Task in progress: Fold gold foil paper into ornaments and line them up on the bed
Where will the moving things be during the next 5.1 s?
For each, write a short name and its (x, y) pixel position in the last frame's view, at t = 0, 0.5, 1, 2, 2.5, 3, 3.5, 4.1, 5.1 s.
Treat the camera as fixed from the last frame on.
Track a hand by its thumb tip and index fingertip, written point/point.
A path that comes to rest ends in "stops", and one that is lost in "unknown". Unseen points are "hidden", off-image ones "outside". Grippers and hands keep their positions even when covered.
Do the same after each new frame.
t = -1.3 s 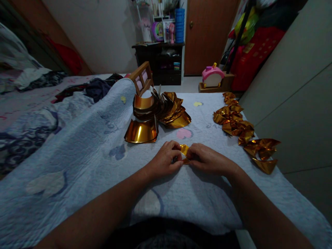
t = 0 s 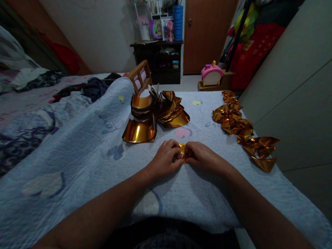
left hand: (182, 160)/(180, 161) (181, 159)/(180, 161) (181, 160)/(182, 158) (181, 161)/(182, 159) (181, 162)/(183, 159) (180, 162)/(182, 160) (171, 162)/(181, 155) (175, 152)/(178, 154) (175, 151)/(176, 153)
right hand: (188, 159)/(187, 157) (186, 159)/(187, 157) (186, 158)/(186, 160) (187, 159)/(185, 156) (189, 159)/(188, 159) (187, 160)/(188, 159) (192, 158)/(186, 156) (192, 153)/(186, 154) (192, 151)/(188, 154)

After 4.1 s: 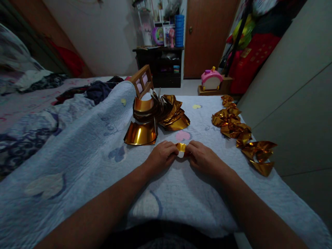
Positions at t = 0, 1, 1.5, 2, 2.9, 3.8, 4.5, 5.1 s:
right hand: (192, 156)/(186, 157) (192, 154)/(188, 157) (188, 156)/(185, 159) (189, 154)/(189, 156) (189, 153)/(188, 154) (189, 151)/(187, 154) (190, 151)/(186, 153) (180, 154)/(184, 152)

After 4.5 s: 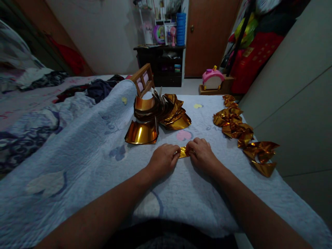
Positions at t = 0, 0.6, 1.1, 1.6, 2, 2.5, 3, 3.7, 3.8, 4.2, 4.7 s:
small folded gold foil ornament: (183, 151) (180, 152) (183, 152) (183, 153) (184, 152) (182, 152) (182, 150) (184, 151) (185, 153) (190, 160) (187, 149)
left hand: (179, 154)/(180, 155) (178, 156)/(178, 153) (176, 156)/(179, 153) (175, 156)/(179, 154) (174, 157)/(179, 154) (181, 161)/(179, 155) (179, 153)/(180, 153) (180, 153)/(186, 151) (180, 153)/(187, 153) (184, 163)/(185, 156) (178, 153)/(180, 147)
right hand: (191, 151)/(187, 152) (181, 153)/(185, 152) (187, 152)/(191, 146) (194, 151)/(194, 143) (198, 151)/(195, 144) (190, 154)/(186, 152) (189, 152)/(187, 152) (191, 150)/(191, 154) (191, 151)/(192, 155) (192, 154)/(192, 153) (193, 152)/(189, 148)

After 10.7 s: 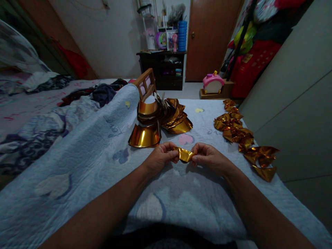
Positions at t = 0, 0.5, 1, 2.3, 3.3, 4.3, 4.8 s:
small folded gold foil ornament: (185, 155) (185, 155) (188, 149) (220, 128) hidden hidden hidden
left hand: (180, 153)/(178, 152) (180, 152)/(178, 151) (179, 156)/(180, 157) (174, 153)/(180, 148) (155, 136)/(157, 131) (159, 137)/(163, 136) (158, 136)/(159, 138)
right hand: (191, 159)/(194, 157) (191, 158)/(195, 155) (194, 148)/(194, 146) (218, 134)/(219, 132) (233, 132)/(230, 131) (226, 134)/(223, 133) (225, 134)/(223, 133)

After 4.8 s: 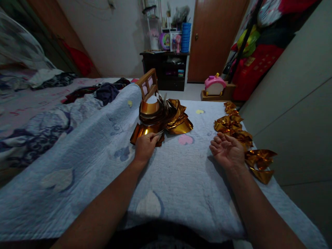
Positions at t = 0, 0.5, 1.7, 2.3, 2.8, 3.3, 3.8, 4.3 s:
gold foil sheet with white back: (146, 133) (146, 134) (191, 155) (190, 150) (189, 155) (194, 153) (189, 160) (189, 158)
left hand: (159, 136)/(159, 138) (153, 132)/(153, 138) (185, 163)/(183, 162) (177, 151)/(179, 148) (181, 154)/(179, 145) (179, 151)/(181, 147) (177, 165)/(185, 156) (176, 165)/(184, 165)
right hand: (224, 136)/(222, 135) (225, 136)/(221, 135) (196, 149)/(196, 147) (195, 147)/(193, 144) (198, 146)/(199, 146) (200, 148)/(201, 146) (196, 162)/(191, 157) (197, 167)/(192, 165)

